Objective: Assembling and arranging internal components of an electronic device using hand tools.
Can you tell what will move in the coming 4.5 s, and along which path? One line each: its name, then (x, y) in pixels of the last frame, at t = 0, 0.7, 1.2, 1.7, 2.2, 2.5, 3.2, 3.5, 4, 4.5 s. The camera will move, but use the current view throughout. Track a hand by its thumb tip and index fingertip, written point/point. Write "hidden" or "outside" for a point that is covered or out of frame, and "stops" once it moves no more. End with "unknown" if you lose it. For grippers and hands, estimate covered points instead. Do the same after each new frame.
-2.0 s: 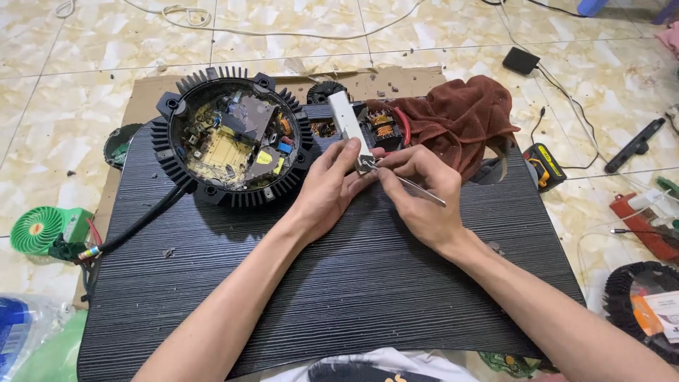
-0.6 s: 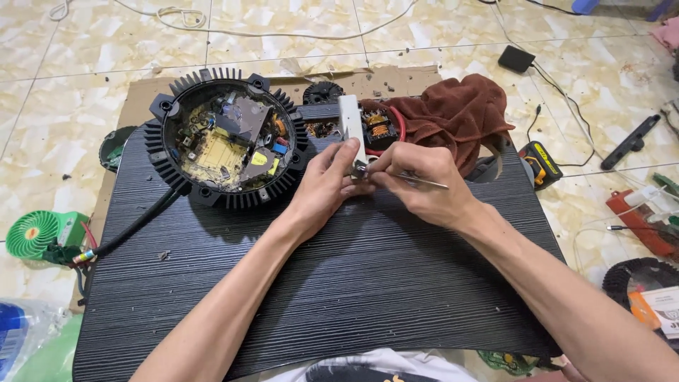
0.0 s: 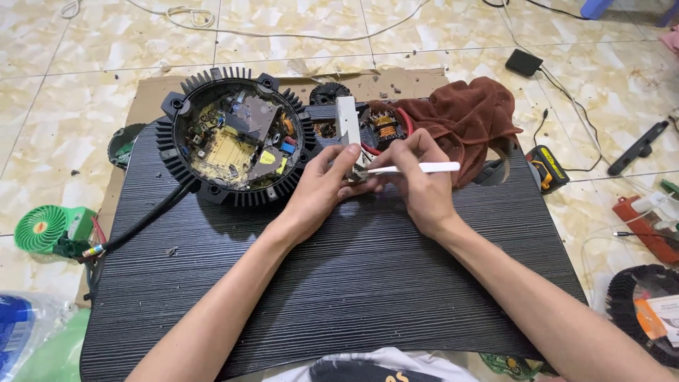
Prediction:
silver metal heatsink bar: (350, 134) (355, 149) (338, 185) (333, 180) (315, 180) (307, 179) (312, 146) (310, 138) (320, 138) (318, 136)
metal tweezers: (415, 169) (396, 154) (330, 157) (307, 142) (283, 126) (269, 129) (370, 143) (383, 150) (380, 164) (376, 171)
round black finned housing with circuit board: (236, 137) (236, 137) (236, 137) (230, 139) (200, 141) (183, 143) stops
left hand: (351, 145)/(359, 151) (341, 153)/(355, 155) (324, 159)/(350, 182) (314, 152)/(350, 182) (289, 150)/(331, 174) (280, 151)/(324, 172) (299, 145)/(321, 158) (309, 139)/(320, 149) (308, 135)/(327, 148) (317, 137)/(329, 146)
right hand: (394, 140)/(398, 155) (379, 121)/(362, 124) (313, 134)/(321, 157) (296, 143)/(314, 149) (261, 142)/(281, 139) (246, 146)/(269, 138) (389, 93)/(356, 132) (382, 132)/(377, 148) (342, 171)/(348, 161) (349, 173)/(351, 164)

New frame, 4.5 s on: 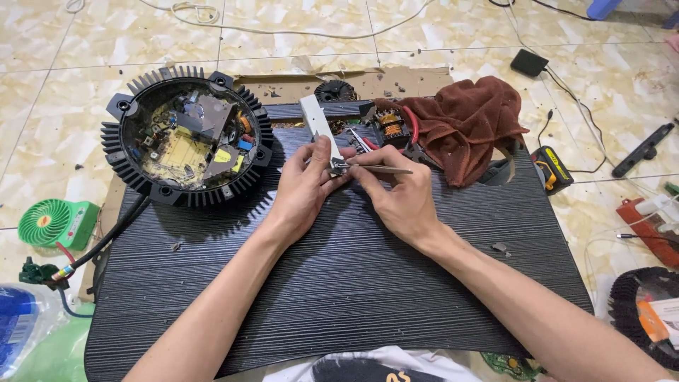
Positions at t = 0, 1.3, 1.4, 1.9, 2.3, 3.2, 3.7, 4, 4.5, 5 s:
silver metal heatsink bar: (321, 133) (314, 131) (313, 131) (315, 132) (335, 140) (311, 134) (306, 134) (313, 130) (344, 145) (321, 132)
metal tweezers: (379, 169) (384, 172) (383, 173) (383, 177) (391, 168) (386, 176) (380, 181) (386, 181) (396, 178) (392, 180)
left hand: (320, 134)/(332, 144) (328, 141)/(324, 138) (330, 144)/(327, 137) (323, 139)/(332, 132) (331, 142)/(341, 146) (322, 140)/(326, 133) (333, 148)/(327, 132) (325, 140)/(333, 132) (344, 143)/(354, 157) (333, 136)/(339, 130)
right hand: (351, 170)/(354, 162) (345, 166)/(359, 163) (345, 166)/(359, 163) (346, 170)/(355, 173) (352, 176)/(361, 174) (352, 163)/(365, 166) (350, 163)/(360, 171) (349, 167)/(363, 177) (361, 179)/(374, 182) (359, 164)/(372, 172)

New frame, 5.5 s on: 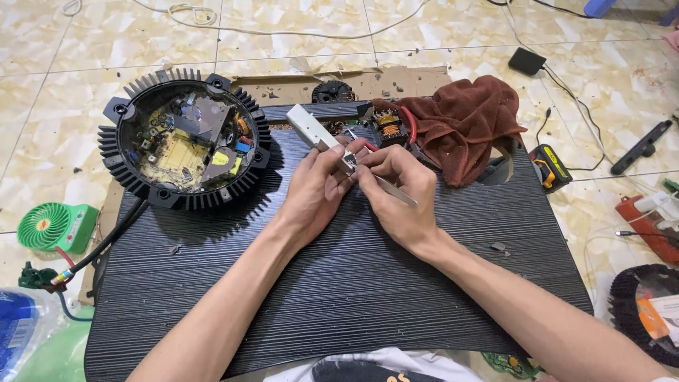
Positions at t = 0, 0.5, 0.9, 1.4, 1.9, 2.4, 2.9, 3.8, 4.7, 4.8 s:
silver metal heatsink bar: (320, 137) (317, 136) (314, 136) (336, 139) (318, 132) (314, 139) (310, 141) (331, 136) (318, 132) (316, 133)
left hand: (339, 144)/(343, 134) (339, 148)/(337, 135) (328, 139)/(338, 134) (334, 137)/(352, 152) (335, 134)/(341, 134) (335, 150)/(334, 136) (339, 153)/(333, 137) (333, 132)/(358, 147) (327, 134)/(340, 130) (324, 136)/(338, 130)

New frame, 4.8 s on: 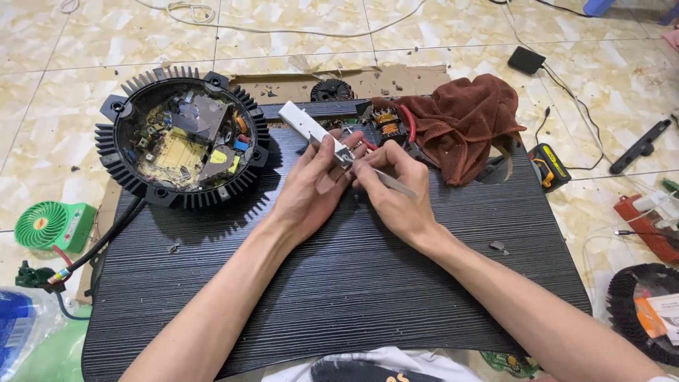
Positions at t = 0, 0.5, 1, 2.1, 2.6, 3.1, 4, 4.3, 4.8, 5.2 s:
silver metal heatsink bar: (315, 133) (313, 131) (312, 130) (312, 128) (312, 130) (338, 136) (309, 143) (314, 136) (330, 136) (305, 136)
metal tweezers: (386, 179) (387, 182) (383, 181) (391, 176) (389, 174) (397, 175) (386, 185) (390, 178) (398, 171) (385, 181)
left hand: (323, 136)/(338, 130) (329, 140)/(335, 129) (335, 144)/(337, 132) (336, 139)/(338, 128) (331, 138)/(339, 139) (337, 127)/(355, 152) (344, 152)/(337, 138) (327, 140)/(343, 141) (335, 133)/(352, 154) (343, 154)/(338, 131)

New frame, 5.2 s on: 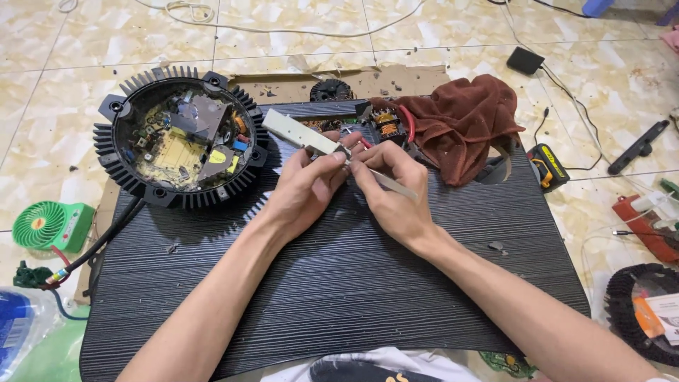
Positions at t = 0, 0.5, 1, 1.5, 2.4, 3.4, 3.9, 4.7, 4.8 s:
silver metal heatsink bar: (304, 137) (307, 140) (305, 139) (348, 149) (317, 137) (312, 135) (336, 143) (310, 130) (311, 132)
metal tweezers: (385, 181) (387, 182) (386, 181) (396, 174) (392, 183) (390, 177) (397, 159) (385, 174) (384, 174)
left hand: (343, 155)/(338, 132) (348, 161)/(343, 136) (348, 154)/(345, 138) (344, 136)/(364, 173) (339, 147)/(351, 136) (339, 149)/(345, 146) (333, 138)/(355, 162) (327, 137)/(336, 135) (326, 137)/(336, 135)
right hand: (356, 163)/(362, 174) (358, 163)/(365, 175) (352, 168)/(362, 179) (360, 179)/(373, 186) (361, 163)/(371, 173) (353, 170)/(363, 178) (360, 169)/(365, 169) (348, 157)/(353, 166) (353, 161)/(359, 169)

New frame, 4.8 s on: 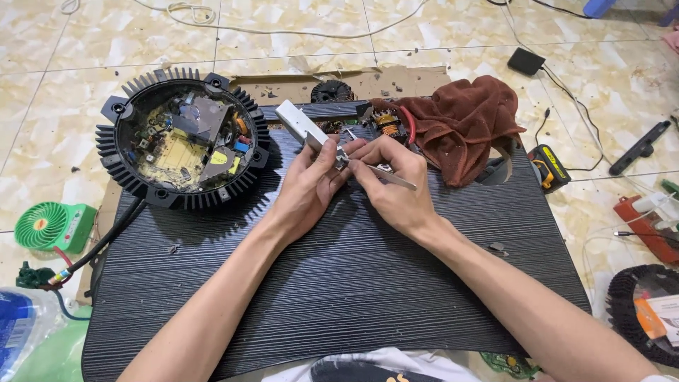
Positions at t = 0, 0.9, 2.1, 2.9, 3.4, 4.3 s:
silver metal heatsink bar: (311, 133) (312, 133) (315, 135) (311, 132) (347, 141) (316, 138)
metal tweezers: (384, 175) (386, 178) (391, 176) (385, 181) (402, 169) (393, 177)
left hand: (326, 138)/(337, 136) (329, 140)/(339, 137) (333, 142)/(335, 138) (339, 148)/(333, 139) (344, 135)/(361, 159) (334, 145)/(333, 139)
right hand: (353, 162)/(359, 169) (351, 165)/(359, 171) (354, 166)/(360, 171) (354, 168)/(359, 174) (360, 175)/(369, 176) (351, 168)/(356, 171)

